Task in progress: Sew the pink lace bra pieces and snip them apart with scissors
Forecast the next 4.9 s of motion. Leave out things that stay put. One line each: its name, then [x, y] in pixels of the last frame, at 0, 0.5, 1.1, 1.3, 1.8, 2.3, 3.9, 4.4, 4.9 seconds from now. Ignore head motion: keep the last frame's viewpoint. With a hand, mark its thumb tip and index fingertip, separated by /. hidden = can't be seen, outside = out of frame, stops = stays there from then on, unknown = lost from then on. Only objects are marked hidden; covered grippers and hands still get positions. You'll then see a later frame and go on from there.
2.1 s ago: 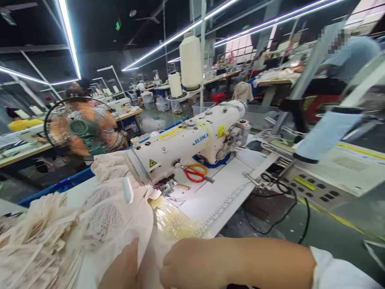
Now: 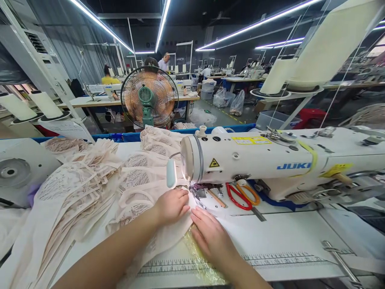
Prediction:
pink lace bra piece: [153, 234] [138, 221] [137, 217] [137, 212] [139, 210] [136, 204] [145, 180] [138, 162] [138, 162]
left hand: [189, 207]/[190, 199] [192, 206]/[191, 198] [191, 207]/[190, 199] [190, 204]/[188, 196] [191, 223]/[195, 214] [189, 206]/[193, 203] [150, 195]/[155, 184] outside outside
right hand: [195, 228]/[189, 218] [198, 226]/[191, 218] [200, 225]/[192, 218] [200, 225]/[192, 216] [200, 224]/[192, 211] [198, 225]/[191, 211] unknown

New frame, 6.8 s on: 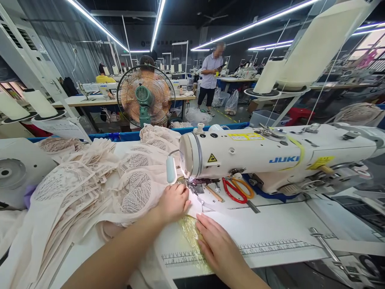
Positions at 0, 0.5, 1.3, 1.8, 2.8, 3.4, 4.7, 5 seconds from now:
pink lace bra piece: [136, 201] [137, 197] [140, 192] [138, 191] [146, 208] [156, 194] [153, 222] [153, 220]
left hand: [190, 201]/[189, 193] [187, 200]/[188, 200] [180, 204]/[189, 203] [178, 198]/[186, 198] [132, 203]/[145, 193] [140, 189]/[135, 194] unknown
right hand: [203, 238]/[194, 226] [197, 230]/[189, 216] [197, 228]/[189, 220] [197, 228]/[189, 220] [161, 260]/[161, 265] [193, 221]/[187, 220] [172, 229]/[171, 207] [173, 227]/[173, 204]

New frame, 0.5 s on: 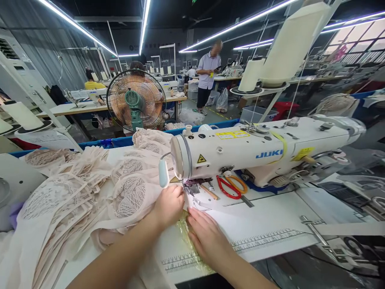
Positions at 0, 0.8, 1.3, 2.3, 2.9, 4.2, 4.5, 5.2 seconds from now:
pink lace bra piece: [132, 205] [134, 199] [132, 198] [142, 214] [151, 199] [150, 228] [150, 227] [149, 243]
left hand: [183, 202]/[184, 202] [176, 207]/[185, 204] [174, 201]/[182, 200] [126, 211]/[140, 199] [135, 196]/[130, 202] unknown
right hand: [194, 231]/[186, 218] [194, 230]/[186, 222] [194, 230]/[186, 222] [161, 266]/[161, 272] [189, 223]/[184, 222] [170, 234]/[168, 210] [171, 231]/[169, 208] [175, 230]/[175, 204]

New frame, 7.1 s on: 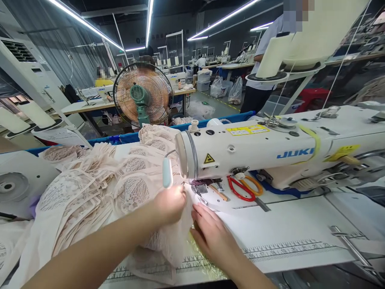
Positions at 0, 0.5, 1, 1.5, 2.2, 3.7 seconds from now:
pink lace bra piece: [159, 237] [160, 241] [162, 237] [163, 236] [164, 233] [154, 214]
left hand: [183, 201]/[185, 199] [192, 209]/[191, 196] [192, 206]/[191, 194] [192, 206]/[192, 194] [190, 206]/[189, 200] [183, 185]/[185, 186]
right hand: [195, 228]/[191, 214] [198, 229]/[191, 217] [199, 227]/[192, 215] [203, 223]/[196, 216] [200, 224]/[194, 212] [198, 224]/[192, 210]

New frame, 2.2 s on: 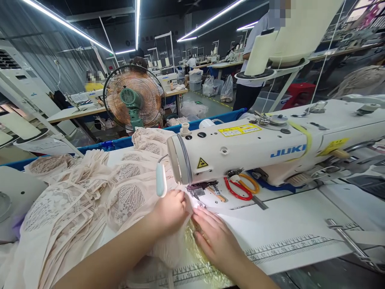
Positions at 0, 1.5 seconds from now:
pink lace bra piece: [162, 244] [150, 223]
left hand: [188, 212]/[186, 205] [179, 190]/[182, 190]

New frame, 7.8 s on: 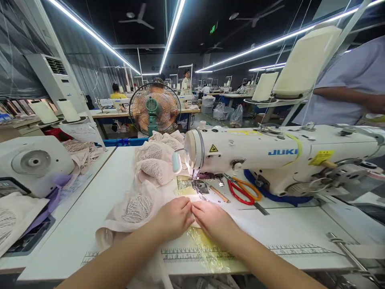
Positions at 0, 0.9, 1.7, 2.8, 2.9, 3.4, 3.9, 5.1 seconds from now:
pink lace bra piece: [138, 210] [143, 197] [145, 193] [143, 191] [144, 189] [143, 190] [150, 212] [155, 214]
left hand: [195, 218]/[198, 210] [197, 202]/[193, 191] [188, 211]/[195, 210] [183, 197]/[193, 197] [182, 195]/[191, 194] [177, 189]/[185, 186] [124, 202]/[133, 196] [185, 179]/[186, 182]
right hand: [197, 217]/[193, 216] [209, 225]/[201, 215] [211, 216]/[204, 214] [214, 213]/[209, 219] [213, 214]/[209, 219] [169, 251]/[167, 251] [184, 268]/[189, 270] [187, 220]/[179, 205]

